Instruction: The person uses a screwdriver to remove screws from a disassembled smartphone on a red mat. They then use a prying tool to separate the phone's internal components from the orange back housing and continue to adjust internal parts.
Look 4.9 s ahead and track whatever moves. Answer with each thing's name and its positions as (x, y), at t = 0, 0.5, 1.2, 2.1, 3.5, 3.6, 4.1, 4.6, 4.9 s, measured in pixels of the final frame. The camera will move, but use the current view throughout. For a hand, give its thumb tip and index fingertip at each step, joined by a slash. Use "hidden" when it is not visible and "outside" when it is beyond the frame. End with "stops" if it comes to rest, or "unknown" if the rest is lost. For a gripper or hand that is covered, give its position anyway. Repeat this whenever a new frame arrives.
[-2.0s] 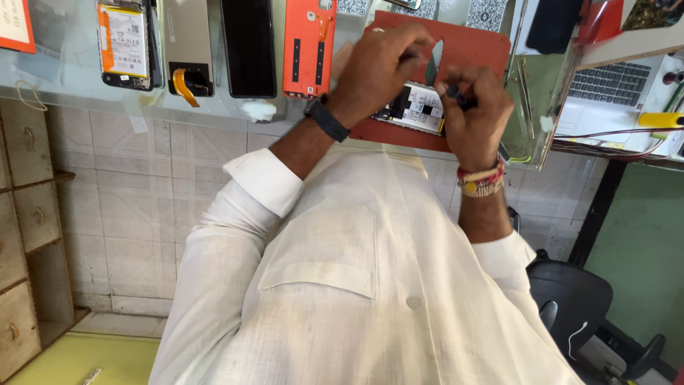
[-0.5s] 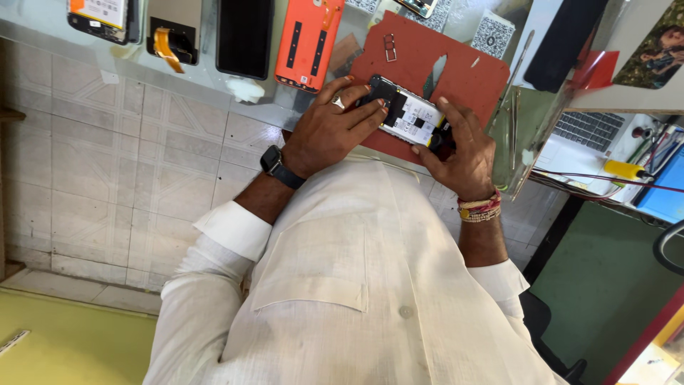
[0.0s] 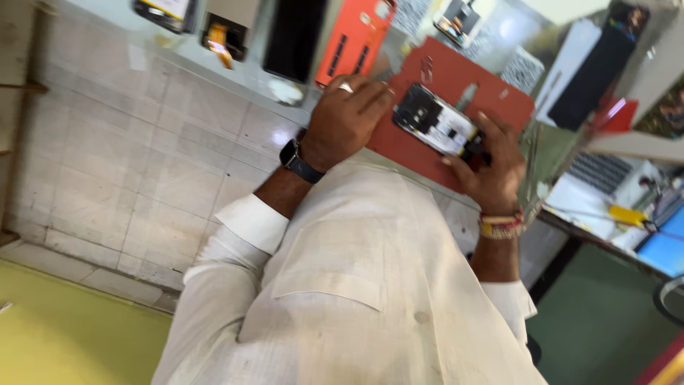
orange phone back cover: (355, 41) (347, 45) (350, 48) (361, 28) (361, 28) (361, 28) (361, 28) (361, 28) (357, 36)
small dark screwdriver: (480, 150) (357, 107) (340, 105) (495, 94) (411, 65) (408, 65) (455, 124) (491, 130) (497, 123)
left hand: (379, 109)/(388, 93) (309, 89)/(304, 74) (322, 99)/(319, 95) (357, 89)/(363, 81) (386, 62)/(390, 45) (381, 61)/(385, 44) (428, 100)/(426, 81) (386, 78)/(374, 63) (356, 73)/(333, 31)
right hand: (444, 156)/(481, 118) (358, 105)/(354, 99) (348, 106)/(350, 99) (491, 99)/(499, 96) (409, 73)/(416, 66) (407, 71)/(410, 64) (432, 116)/(435, 104) (481, 119)/(483, 114) (484, 116)/(494, 117)

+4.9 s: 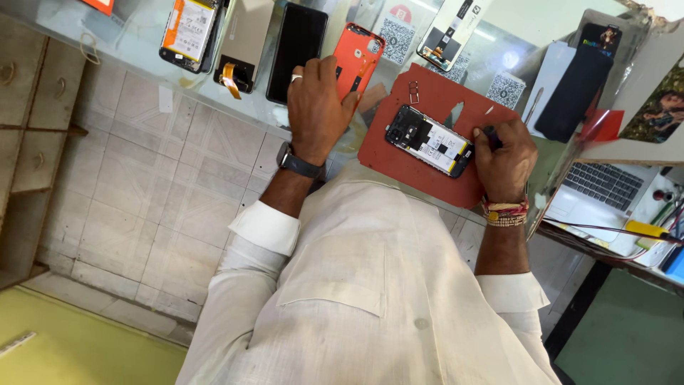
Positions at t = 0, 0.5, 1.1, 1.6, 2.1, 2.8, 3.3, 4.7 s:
orange phone back cover: (355, 64) (357, 67) (403, 110) (392, 150) (387, 155) (377, 164) (382, 168) (394, 182)
small dark screwdriver: (492, 137) (504, 136) (451, 126) (437, 146) (435, 148) (404, 138) stops
left hand: (356, 96)/(334, 60) (354, 84)/(334, 58) (403, 110)/(395, 88) (368, 145)/(384, 101) (367, 164)/(370, 120) (380, 180)/(374, 137) (383, 181)/(372, 140) (369, 180)/(370, 165)
right hand: (478, 130)/(488, 131) (489, 130)/(493, 126) (422, 128)/(419, 120) (415, 149)/(410, 146) (417, 146)/(417, 141) (385, 147)/(391, 144) (389, 143)/(402, 143) (401, 148)/(413, 146)

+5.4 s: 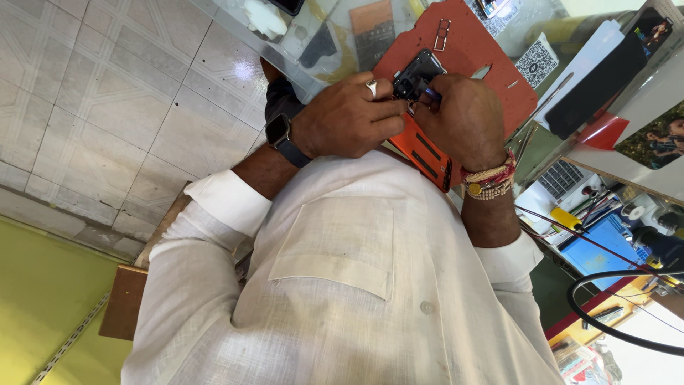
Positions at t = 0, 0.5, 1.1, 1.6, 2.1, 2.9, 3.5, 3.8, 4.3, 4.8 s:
small dark screwdriver: (430, 93) (429, 94) (430, 94) (429, 93) (432, 94) (468, 86) (554, 108) (545, 109) (536, 87) (528, 77)
left hand: (393, 131)/(391, 126) (396, 132)/(391, 127) (397, 130)/(392, 126) (400, 129)/(396, 124) (402, 126)/(393, 125) (403, 123)/(397, 121) (387, 122)/(377, 72) (383, 103)/(367, 67) (377, 92)/(364, 71) (368, 65)/(364, 62)
right hand: (421, 105)/(435, 105) (422, 102)/(438, 107) (422, 102)/(436, 104) (421, 106)/(434, 102) (422, 102)/(435, 100) (450, 93)/(457, 88) (528, 105)/(535, 104) (524, 102)/(536, 105) (518, 82)/(532, 81) (507, 72)/(513, 69)

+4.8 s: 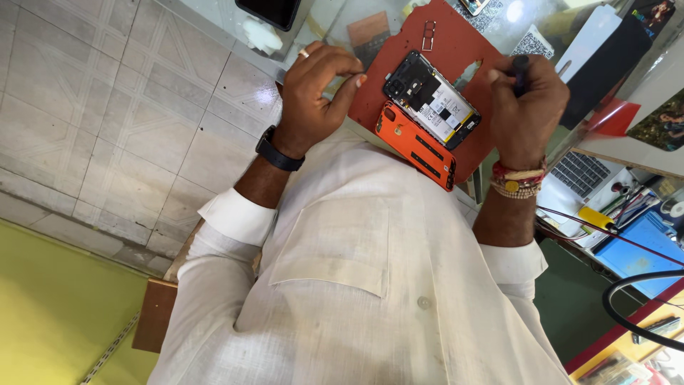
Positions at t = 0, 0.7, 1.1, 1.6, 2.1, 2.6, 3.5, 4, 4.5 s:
small dark screwdriver: (519, 73) (437, 79) (434, 81) (470, 73) (423, 123) (419, 128) (405, 130) (426, 129) (590, 123)
left hand: (360, 75)/(356, 73) (393, 100)/(398, 88) (394, 100)/(395, 93) (387, 96)/(385, 91) (385, 99)/(391, 92) (387, 100)/(392, 92) (373, 90)/(379, 81) (374, 90)/(385, 83) (382, 93)/(389, 79)
right hand: (498, 70)/(504, 67) (409, 94)/(430, 81) (405, 95)/(431, 82) (438, 79)/(449, 75) (428, 119)/(418, 102) (427, 128)/(411, 105) (414, 118)/(399, 98) (427, 127)/(421, 102) (569, 110)/(587, 108)

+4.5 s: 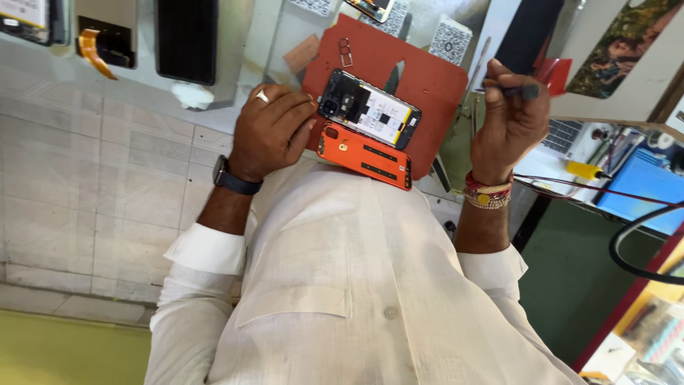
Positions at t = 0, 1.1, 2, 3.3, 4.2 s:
small dark screwdriver: (513, 91) (363, 51) (377, 54) (365, 86) (319, 123)
left hand: (312, 119)/(313, 105) (308, 127)/(301, 116) (308, 126)/(301, 118) (308, 134)/(307, 123) (307, 140)/(313, 133)
right hand: (491, 84)/(505, 78) (354, 59)/(373, 15) (362, 60)/(395, 21) (350, 95)/(376, 52) (325, 131)/(315, 122)

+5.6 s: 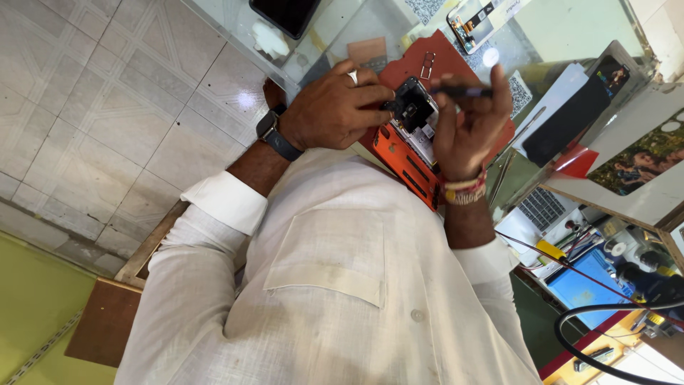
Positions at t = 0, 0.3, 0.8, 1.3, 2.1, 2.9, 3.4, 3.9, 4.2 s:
small dark screwdriver: (462, 92) (450, 76) (447, 76) (448, 76) (471, 100) (450, 112) stops
left hand: (375, 123)/(386, 120) (376, 123)/(385, 108) (377, 124)/(384, 109) (377, 124)/(385, 110) (377, 112)/(391, 107) (382, 114)/(394, 117) stops
right hand: (444, 94)/(500, 68) (434, 81)/(479, 51) (432, 79)/(476, 50) (432, 78)/(476, 49) (455, 103)/(519, 77) (433, 117)/(481, 87) (430, 117)/(475, 89) stops

